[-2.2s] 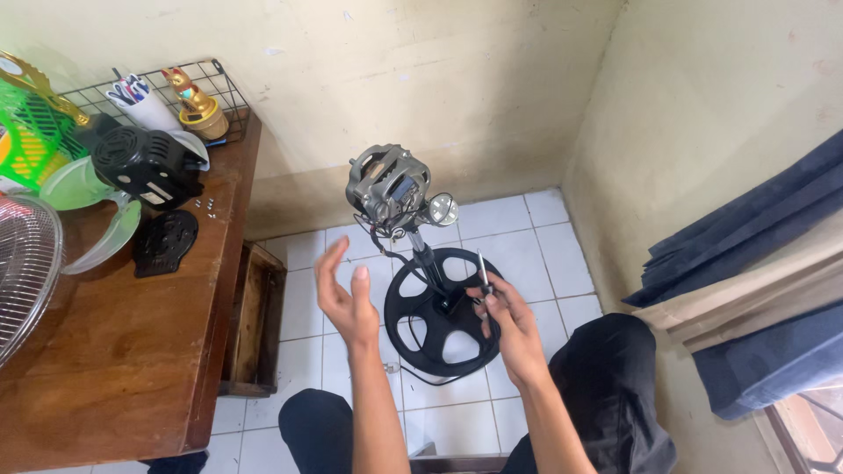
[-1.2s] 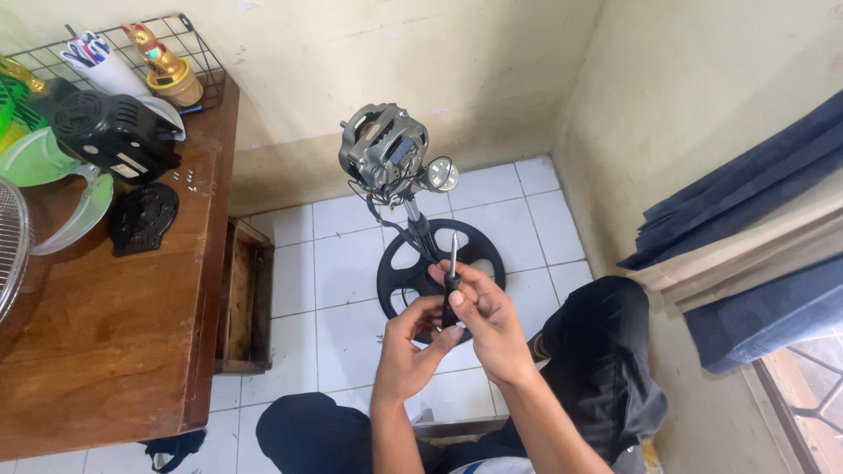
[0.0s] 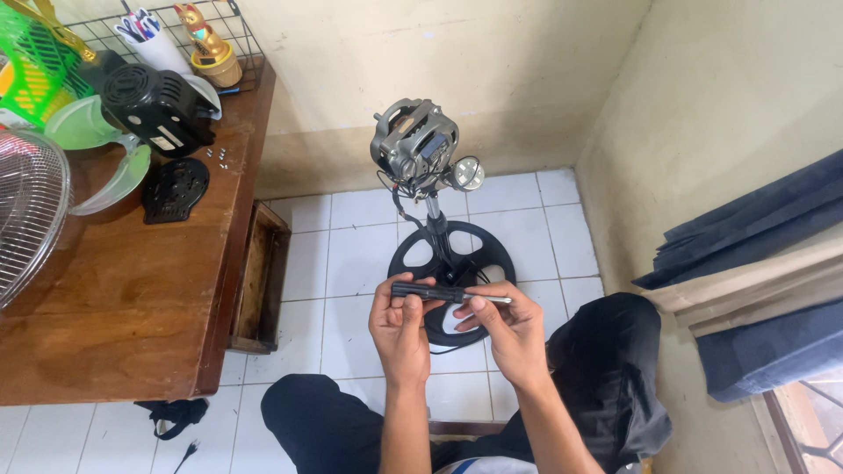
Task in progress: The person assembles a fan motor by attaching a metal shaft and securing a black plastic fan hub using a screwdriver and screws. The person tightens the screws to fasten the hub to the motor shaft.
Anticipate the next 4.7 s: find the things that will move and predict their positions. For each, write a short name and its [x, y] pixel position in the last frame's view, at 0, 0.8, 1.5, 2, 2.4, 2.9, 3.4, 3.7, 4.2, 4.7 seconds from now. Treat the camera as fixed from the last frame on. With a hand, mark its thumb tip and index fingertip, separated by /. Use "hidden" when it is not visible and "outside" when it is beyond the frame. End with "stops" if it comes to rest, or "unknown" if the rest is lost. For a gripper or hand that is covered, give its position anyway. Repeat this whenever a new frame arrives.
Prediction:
black-handled screwdriver: [448, 294] [446, 294] [442, 291] [417, 273] [415, 263] [385, 275] [352, 275] [347, 278] [367, 293] [414, 245]
left hand: [416, 293]/[412, 276] [409, 294]/[408, 274] [411, 290]/[409, 271] [418, 277]/[421, 260] [426, 298]/[433, 291] [396, 299]/[401, 300] [356, 302]/[358, 300] [335, 306]/[333, 300] [335, 302]/[331, 295] [366, 246]/[343, 209]
right hand: [475, 299]/[467, 293] [475, 303]/[470, 294] [476, 301]/[468, 292] [442, 320]/[437, 309] [432, 314]/[426, 306] [420, 316]/[415, 311] [374, 297]/[372, 278] [368, 278]/[367, 244] [386, 299]/[388, 284] [422, 258]/[416, 249]

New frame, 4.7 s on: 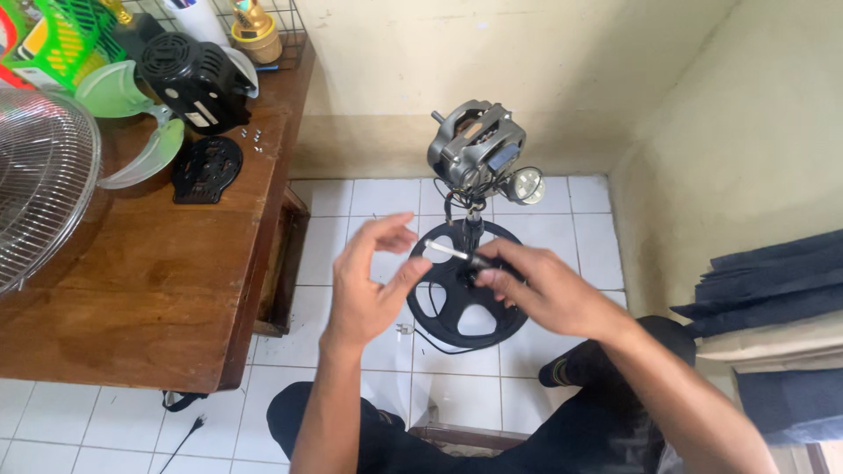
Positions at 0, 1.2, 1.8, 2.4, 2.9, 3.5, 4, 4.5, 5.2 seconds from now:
black-handled screwdriver: [476, 261] [490, 96] [494, 88] [484, 82] [490, 136] [504, 145] [591, 165] [555, 209] [544, 206]
metal fan motor on stand: [476, 145] [462, 151] [470, 151] [477, 163] [486, 156] [484, 161] [478, 150] [473, 155] [475, 157]
left hand: [429, 259]/[409, 216] [456, 205]/[458, 182] [479, 206]/[482, 193] [492, 203]/[481, 192] [496, 201]/[473, 183] [497, 205]/[492, 183] [489, 197]/[484, 179] [481, 199]/[477, 199] [481, 201]/[469, 211]
right hand: [485, 277]/[475, 264] [491, 122]/[468, 103] [492, 120]/[468, 104] [501, 102]/[489, 91] [491, 181]/[510, 115] [524, 190]/[488, 123] [597, 184]/[604, 170] [556, 220]/[562, 208] [545, 215]/[551, 201]

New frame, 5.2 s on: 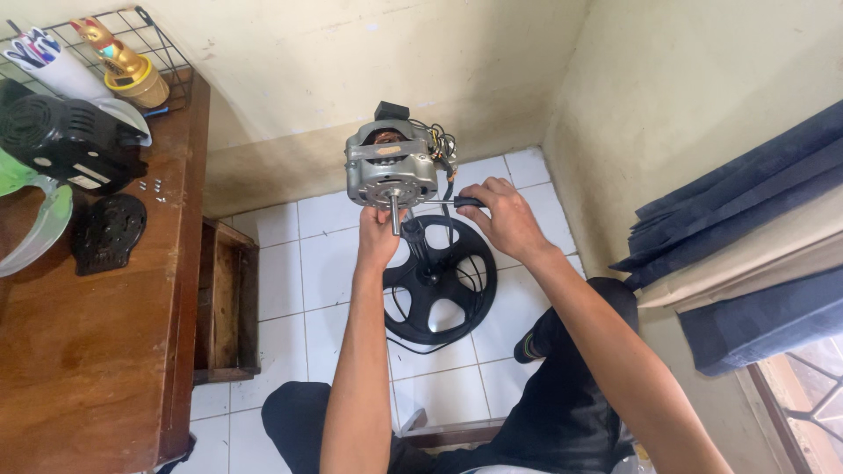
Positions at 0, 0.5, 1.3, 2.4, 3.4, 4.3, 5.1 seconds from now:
left hand: [405, 207]/[395, 219] [404, 209]/[399, 213] [404, 206]/[401, 210] [409, 207]/[400, 198] stops

